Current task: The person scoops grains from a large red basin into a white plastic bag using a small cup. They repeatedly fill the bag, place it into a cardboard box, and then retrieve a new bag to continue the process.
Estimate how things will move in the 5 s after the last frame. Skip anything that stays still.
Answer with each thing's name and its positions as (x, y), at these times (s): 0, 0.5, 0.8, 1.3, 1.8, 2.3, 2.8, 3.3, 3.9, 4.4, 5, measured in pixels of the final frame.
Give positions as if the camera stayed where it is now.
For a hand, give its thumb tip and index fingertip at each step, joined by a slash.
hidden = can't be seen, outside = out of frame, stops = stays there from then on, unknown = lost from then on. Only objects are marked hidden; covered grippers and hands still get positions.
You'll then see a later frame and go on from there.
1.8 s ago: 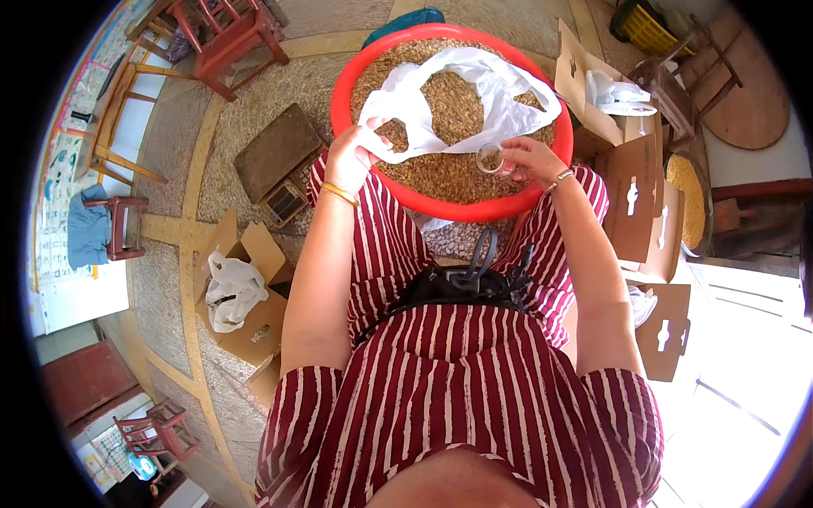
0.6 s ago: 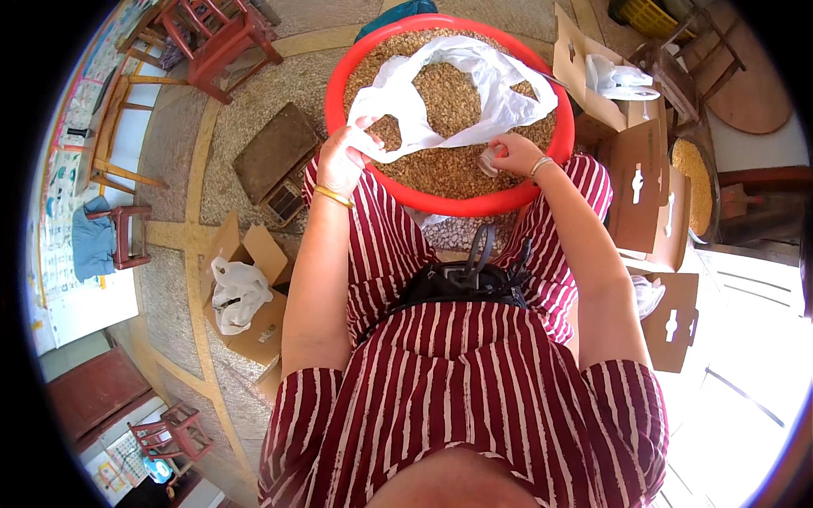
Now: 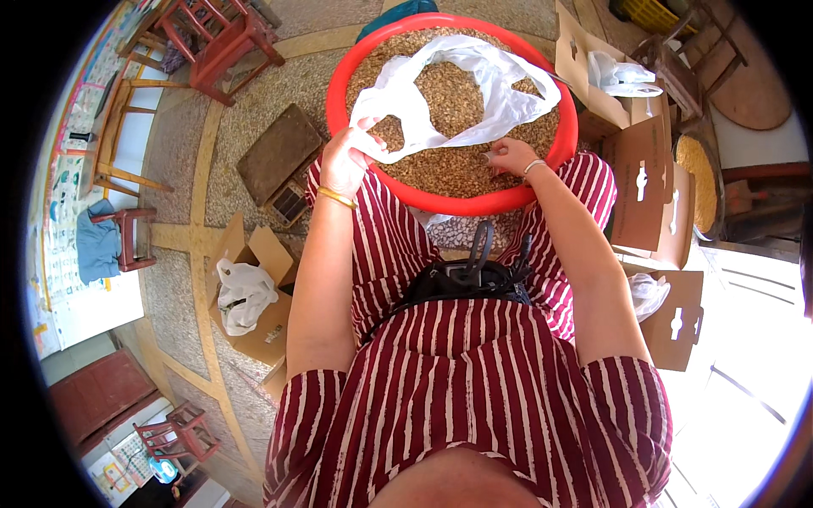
white plastic bag: (453, 97) (447, 97) (441, 95) (445, 95) (455, 96) (452, 97) (451, 96) (447, 96) (437, 96) (448, 95) (454, 98)
small clear cup with red label: (493, 159) (474, 126) (460, 84) (475, 112) (491, 156) (488, 165) (486, 162) (483, 153) (446, 66) (459, 168) (475, 167)
right hand: (489, 161)/(492, 150) (491, 126)/(493, 114) (477, 101)/(468, 80) (492, 122)/(497, 101) (491, 156)/(494, 143) (494, 155)/(490, 144) (486, 170)/(487, 147) (499, 146)/(496, 139) (474, 87)/(462, 61) (469, 175)/(466, 157) (473, 167)/(475, 152)

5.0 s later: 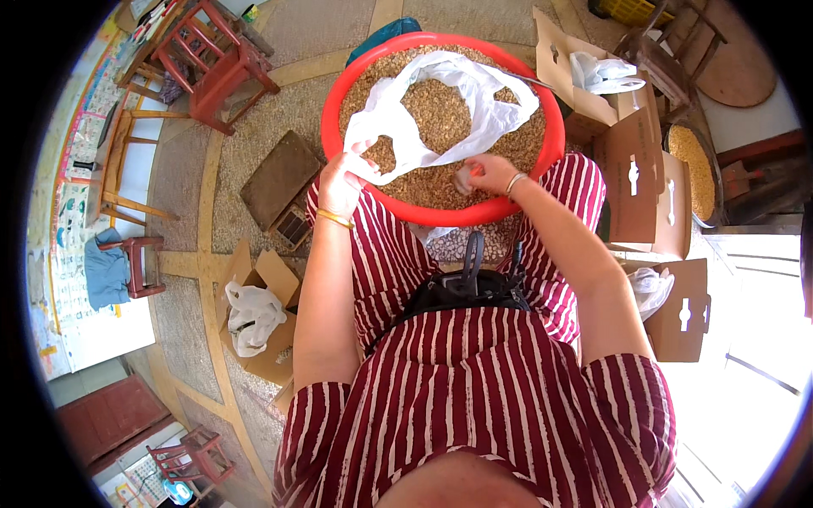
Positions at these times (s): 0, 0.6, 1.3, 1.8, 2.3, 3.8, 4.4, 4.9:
white plastic bag: (441, 113) (438, 111) (428, 112) (430, 112) (439, 109) (436, 97) (423, 99) (408, 92)
small clear cup with red label: (466, 179) (486, 165) (450, 100) (461, 122) (448, 188) (429, 183) stops
left hand: (341, 155)/(362, 146) (343, 151)/(364, 142) (345, 152)/(367, 142) (347, 152)/(368, 141) (347, 150)/(359, 131) (328, 102)/(340, 84) (480, 136)/(481, 131) (466, 130)/(459, 114)
right hand: (467, 179)/(468, 165) (487, 168)/(487, 154) (466, 115)/(457, 91) (476, 129)/(483, 110) (452, 188)/(453, 179) (538, 90)/(520, 78) (478, 129)/(463, 118) (488, 120)/(478, 121)

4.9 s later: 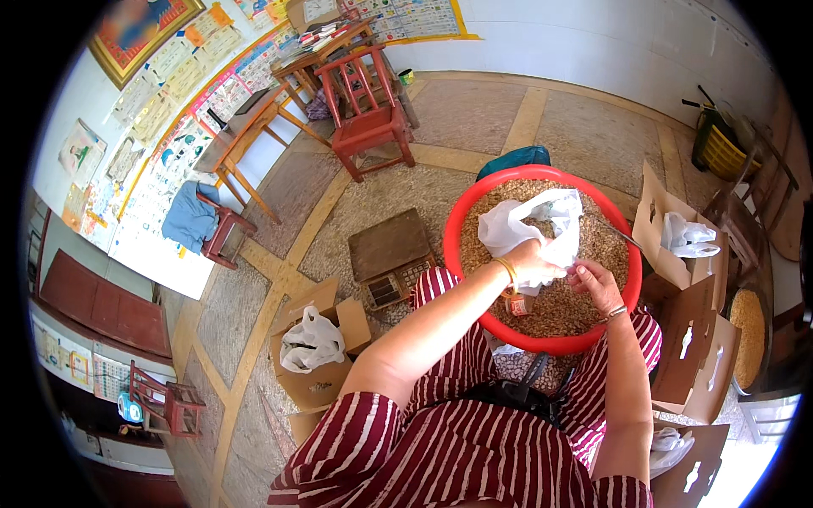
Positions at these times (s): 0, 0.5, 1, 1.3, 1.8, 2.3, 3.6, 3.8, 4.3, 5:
white plastic bag: (528, 226) (534, 235) (520, 214) (498, 207) (426, 193) (368, 221) (380, 239) (382, 241) stops
left hand: (562, 273)/(561, 258) (543, 195)/(546, 203) (524, 120)/(532, 122) (499, 99)/(511, 100) (380, 81)/(402, 80) (316, 133)/(330, 133) (357, 215)/(356, 216) (362, 223)/(362, 225) (370, 237)/(365, 241) (373, 235)/(368, 242)
right hand: (580, 269)/(573, 266) (577, 273)/(574, 268) (578, 275)/(574, 270) (575, 276)/(573, 270) (579, 279)/(576, 274) (581, 282)/(578, 276) (571, 285)/(569, 282) stops

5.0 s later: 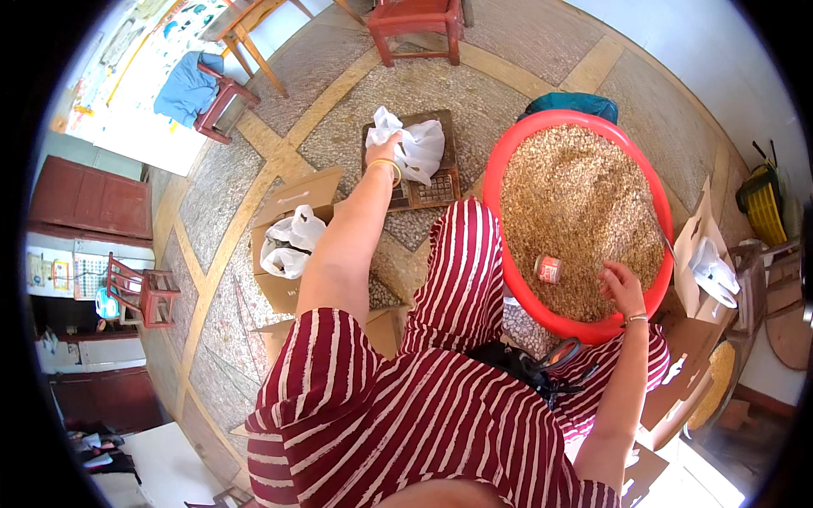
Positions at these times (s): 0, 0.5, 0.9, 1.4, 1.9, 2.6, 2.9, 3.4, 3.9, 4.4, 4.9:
white plastic bag: (413, 146) (411, 146) (414, 145) (410, 147) (413, 147) (405, 148) (405, 149) (392, 157) (373, 150) (475, 84) (609, 175)
left hand: (400, 133)/(391, 139) (395, 133)/(382, 145) (397, 129)/(388, 140) (386, 130)/(384, 138) (387, 131)/(386, 134) (383, 132)/(390, 138) (383, 129)/(393, 135) (351, 95)/(357, 99) (314, 57)/(329, 57) outside (655, 13)/(651, 24)
right hand: (607, 273)/(605, 266) (605, 271)/(602, 263) (604, 273)/(601, 265) (597, 271)/(596, 265) (597, 273)/(595, 267) (607, 269)/(605, 262) (610, 270)/(608, 263) (611, 274)/(609, 265) (605, 275)/(604, 269) (614, 286)/(612, 278) (615, 290)/(613, 283)

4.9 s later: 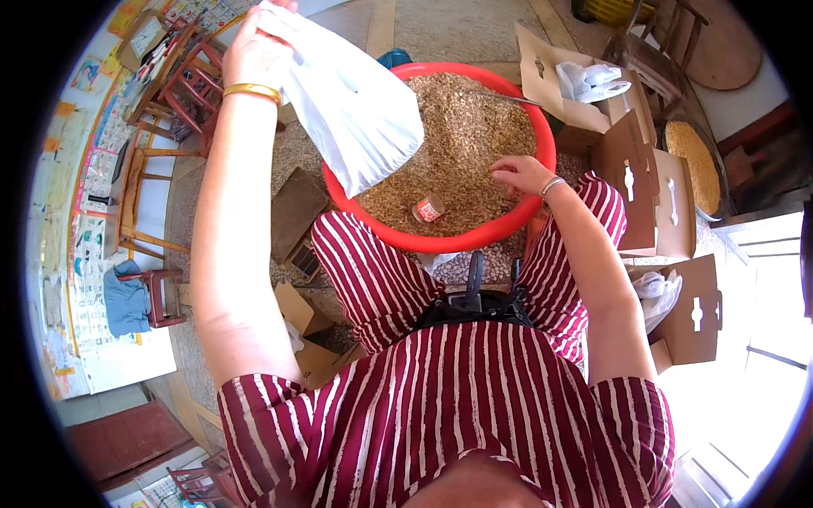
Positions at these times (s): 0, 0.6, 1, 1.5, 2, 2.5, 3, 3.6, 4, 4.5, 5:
white plastic bag: (353, 112) (398, 139) (402, 135) (399, 144) stops
small clear cup with red label: (428, 208) (428, 208) (428, 208) (428, 208) (426, 216) (446, 203) (466, 189) (480, 186) (468, 204) (430, 140) (430, 129)
left hand: (253, 1)/(268, 3) (360, 76)/(380, 73) (345, 121)/(362, 109) (315, 185)/(338, 164) (311, 183)/(343, 170) (312, 187)/(335, 175) (313, 189)/(335, 176) (312, 188)/(334, 175) (315, 186)/(338, 175) (322, 194)/(351, 189) (325, 194)/(355, 189)
right hand: (496, 175)/(494, 171) (479, 175)/(478, 171) (469, 175)/(469, 170) (453, 198)/(456, 189) (430, 216)/(424, 211) (448, 205)/(452, 199) (471, 192)/(471, 181) (473, 196)/(473, 186) (476, 198)/(467, 193) (437, 148)/(432, 122) (443, 142)/(428, 128)

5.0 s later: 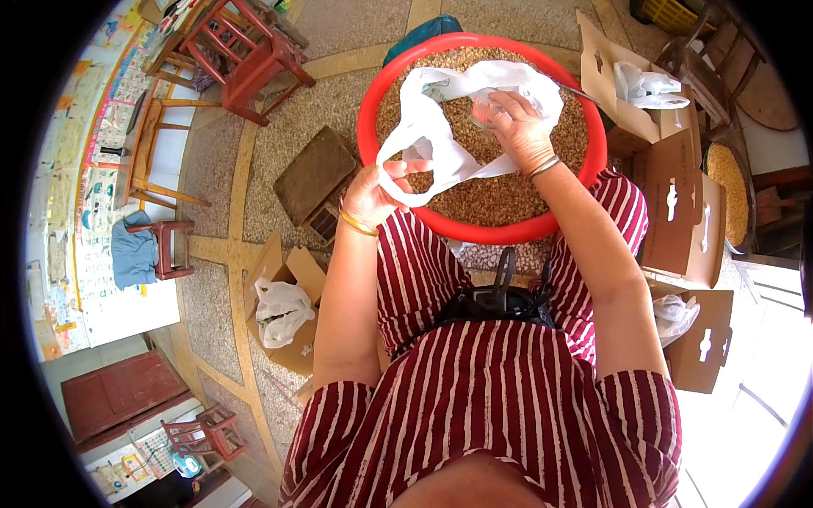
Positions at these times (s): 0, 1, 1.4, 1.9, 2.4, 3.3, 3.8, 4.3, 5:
small clear cup with red label: (486, 110) (513, 178) (514, 183) (484, 140) (487, 119) (518, 183) (509, 184) (499, 172) (493, 112)
left hand: (369, 169)/(403, 167) (358, 158)/(387, 148) (358, 158)/(386, 146) (368, 167)/(399, 158) (378, 173)/(407, 161) (367, 162)/(394, 146) (369, 160)/(395, 145) (373, 160)/(398, 145) (374, 165)/(398, 151)
right hand: (498, 126)/(485, 110) (517, 180)/(515, 166) (520, 180)/(520, 174) (506, 140)/(492, 123) (501, 137)/(484, 120) (520, 185)/(518, 172) (509, 179)/(508, 173) (517, 160)/(502, 153) (498, 127)/(487, 104)

